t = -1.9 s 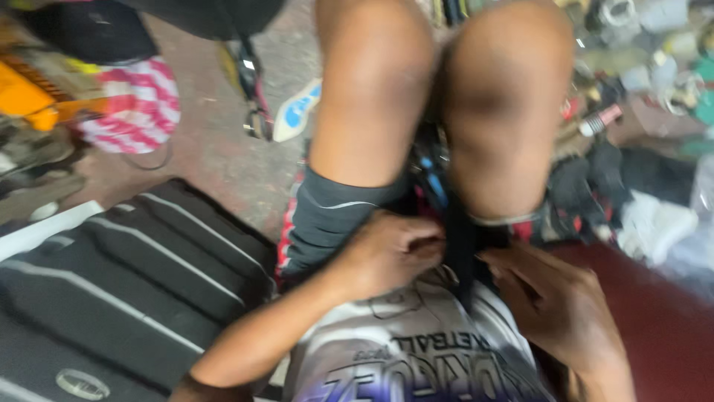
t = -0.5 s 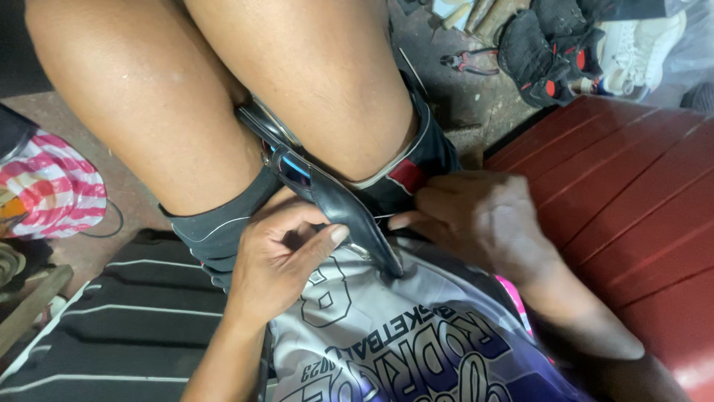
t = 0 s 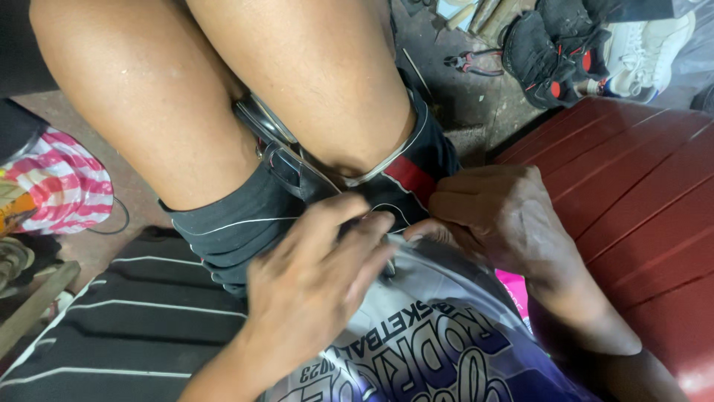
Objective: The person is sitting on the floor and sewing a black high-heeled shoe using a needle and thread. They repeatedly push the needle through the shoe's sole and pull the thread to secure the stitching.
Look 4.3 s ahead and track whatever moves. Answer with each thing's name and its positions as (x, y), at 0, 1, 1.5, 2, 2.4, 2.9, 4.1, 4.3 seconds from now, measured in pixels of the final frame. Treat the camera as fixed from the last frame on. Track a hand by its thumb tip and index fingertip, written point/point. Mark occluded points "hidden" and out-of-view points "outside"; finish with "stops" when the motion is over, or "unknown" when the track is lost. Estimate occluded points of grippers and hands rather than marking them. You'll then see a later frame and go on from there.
black slingback shoe with tan sole: (310, 182) (295, 177) (296, 175) (300, 181) (314, 189) (314, 190) (316, 196) (317, 198)
white sewing thread: (388, 208) (375, 254) (374, 199) (367, 223) (378, 224) (286, 239) (382, 227) (376, 236)
left hand: (386, 252)/(379, 219) (375, 273)/(365, 169) (376, 264)/(339, 155) (370, 269)/(352, 189) (314, 238)/(321, 215) (228, 239)/(217, 284) (327, 223)/(295, 248) (327, 219)/(304, 249)
right hand: (405, 234)/(453, 221) (368, 257)/(374, 239) (574, 96)/(581, 67) (403, 223)/(381, 195) (408, 235)/(384, 199) (351, 253)/(347, 197) (391, 282)/(382, 172) (365, 279)/(363, 186)

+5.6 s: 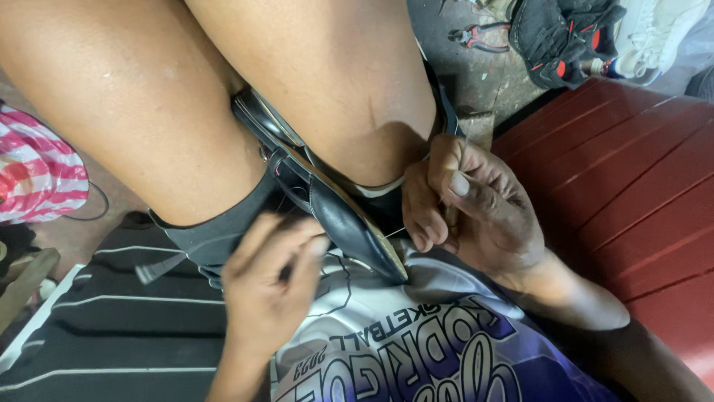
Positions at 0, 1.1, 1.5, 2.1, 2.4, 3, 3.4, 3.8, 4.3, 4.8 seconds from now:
black slingback shoe with tan sole: (324, 199) (331, 199) (322, 194) (318, 200) (321, 198) (326, 188) (333, 181) (334, 177) (340, 177) (334, 182)
stitching awl needle: (457, 179) (431, 208) (421, 219) (361, 262) (365, 254) (384, 227) hidden hidden hidden (405, 217)
white sewing thread: (395, 232) (399, 223) (380, 243) (368, 234) (368, 231) (393, 202) (222, 212) (222, 214) (301, 240) (349, 233)
left hand: (316, 242)/(316, 230) (339, 249)/(318, 242) (330, 252)/(328, 220) (325, 265)/(328, 218) (334, 260)/(335, 222) (354, 234)/(343, 218) (357, 231)/(348, 208) (360, 231)/(349, 209) (230, 250)/(233, 255) (346, 251)/(326, 224)
right hand: (461, 177)/(460, 209) (434, 176)/(434, 204) (479, 184)/(446, 173) (405, 275)/(370, 253) (408, 272)/(371, 243) (423, 241)/(393, 220) (423, 236)/(396, 216) (415, 223)/(399, 214) (424, 220)/(417, 212) (423, 222)/(413, 213)

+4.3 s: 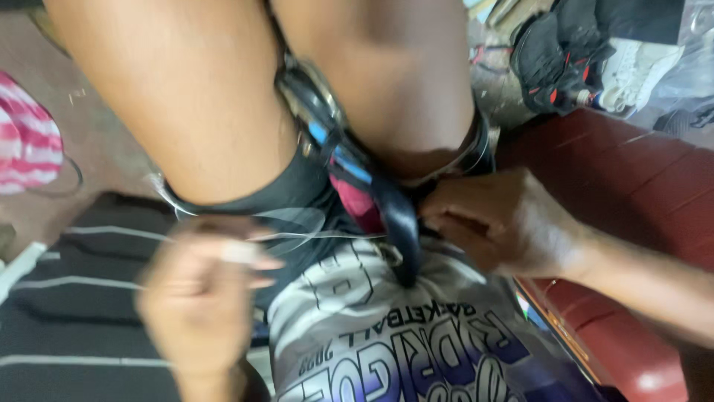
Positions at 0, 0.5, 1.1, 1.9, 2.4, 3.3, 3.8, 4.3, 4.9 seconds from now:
black slingback shoe with tan sole: (359, 176) (357, 179) (345, 186) (350, 185) (346, 186) (341, 186) (342, 189) (333, 174) (334, 173)
stitching awl needle: hidden (420, 221) (396, 231) (414, 220) (425, 214) hidden hidden hidden hidden
white sewing thread: (318, 236) (367, 232) (396, 208) (444, 180) (410, 222) (457, 212) (454, 201) (405, 255) (411, 212)
left hand: (244, 241)/(248, 245) (362, 251)/(345, 222) (351, 235)/(354, 228) (358, 241)/(363, 230) (382, 240)/(373, 229) (399, 261)/(402, 242) (368, 267)/(386, 240) (426, 284)/(414, 187) (428, 278)/(400, 167)
right hand: (440, 225)/(434, 218) (438, 227)/(428, 218) (436, 244)/(409, 226) (411, 245)/(430, 235) (436, 220)/(473, 211) (457, 335)/(461, 321) (503, 278)/(506, 278) (400, 269)/(395, 240) (506, 217)/(475, 183)

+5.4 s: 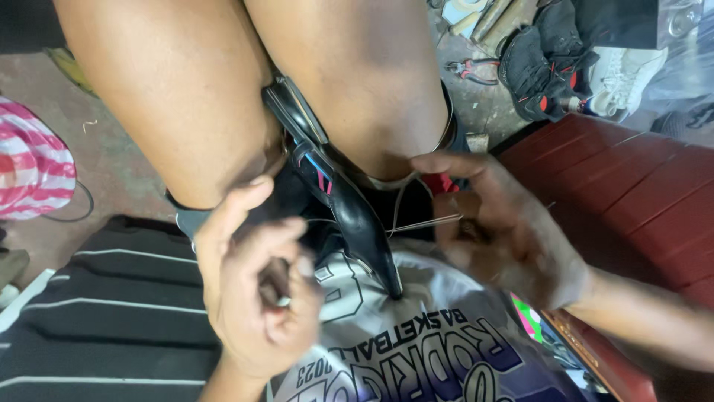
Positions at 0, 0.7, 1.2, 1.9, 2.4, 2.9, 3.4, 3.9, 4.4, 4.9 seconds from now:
black slingback shoe with tan sole: (337, 192) (320, 194) (326, 197) (328, 195) (330, 197) (330, 198) (328, 195) (310, 210) (306, 206) (315, 194)
stitching awl needle: hidden (385, 224) (410, 248) hidden hidden (427, 158) (444, 183) (376, 284) (353, 275) (368, 241)
white sewing thread: (411, 226) (270, 245) (394, 220) (391, 233) (432, 207) (390, 231) (385, 235) (402, 165) stops
left hand: (302, 245)/(303, 214) (172, 228)/(159, 240) (336, 242)/(325, 238) (320, 251)/(307, 254) (354, 243)/(343, 239) (352, 250)/(338, 250) (332, 257)/(333, 214) (313, 289)/(320, 224) (321, 285)/(322, 227) (312, 253)/(325, 242)
right hand: (457, 264)/(418, 163) (361, 266)/(344, 190) (413, 285)/(396, 167) (392, 250)/(409, 239) (445, 187)/(439, 214) (402, 175)/(411, 204) (547, 150)/(466, 141) (418, 286)/(384, 265) (399, 278)/(366, 263) (414, 251)/(387, 229)

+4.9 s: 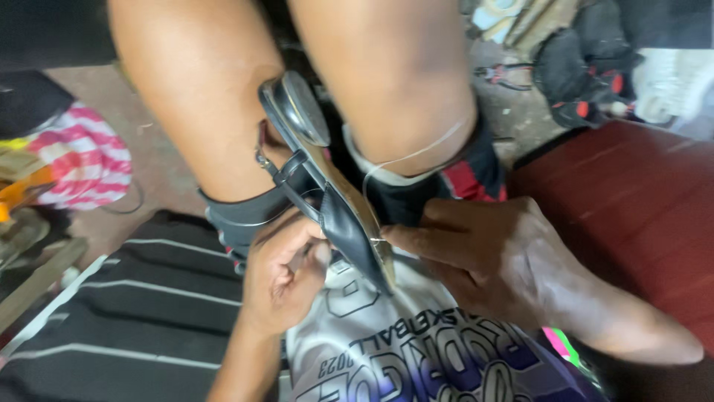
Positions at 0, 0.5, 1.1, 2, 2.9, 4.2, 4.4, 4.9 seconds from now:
black slingback shoe with tan sole: (332, 192) (345, 188) (351, 178) (355, 188) (345, 185) (341, 189) (330, 174) (333, 187)
stitching awl needle: (378, 239) hidden hidden (412, 228) hidden hidden hidden hidden
white sewing thread: (402, 160) (423, 139) (418, 138) (350, 239) (423, 143) (408, 218) (413, 223) (384, 255)
left hand: (327, 248)/(340, 238) (367, 249)/(359, 216) (367, 243)/(364, 225) (354, 243)/(342, 226) (356, 241)/(355, 223) (373, 257)/(327, 225) (406, 255)/(397, 229) (350, 275)/(347, 249)
right hand: (422, 252)/(397, 229) (428, 239)/(400, 222) (428, 249)/(396, 221) (431, 234)/(409, 225) (427, 251)/(395, 217) (433, 245)/(475, 222) (429, 260)/(461, 228) (386, 255)/(391, 243)

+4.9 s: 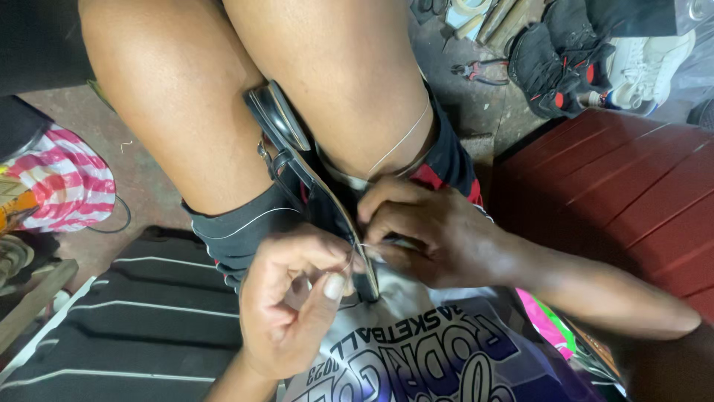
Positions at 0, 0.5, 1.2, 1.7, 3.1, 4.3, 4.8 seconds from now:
black slingback shoe with tan sole: (315, 190) (306, 184) (305, 180) (327, 202) (324, 198) (327, 197) (323, 203)
white sewing thread: (359, 248) (396, 257) (360, 205) (388, 238) (422, 165) (408, 124) (432, 160)
left hand: (337, 275)/(330, 249) (390, 276)/(365, 193) (380, 271)/(340, 180) (300, 236)/(302, 223) (327, 237)/(304, 269) (345, 263)/(339, 235) (313, 267)/(325, 217)
right hand: (374, 254)/(377, 242) (385, 264)/(386, 243) (423, 251)/(403, 201) (394, 282)/(379, 189) (371, 288)/(379, 225) (380, 196)/(387, 223) (409, 234)/(389, 222)

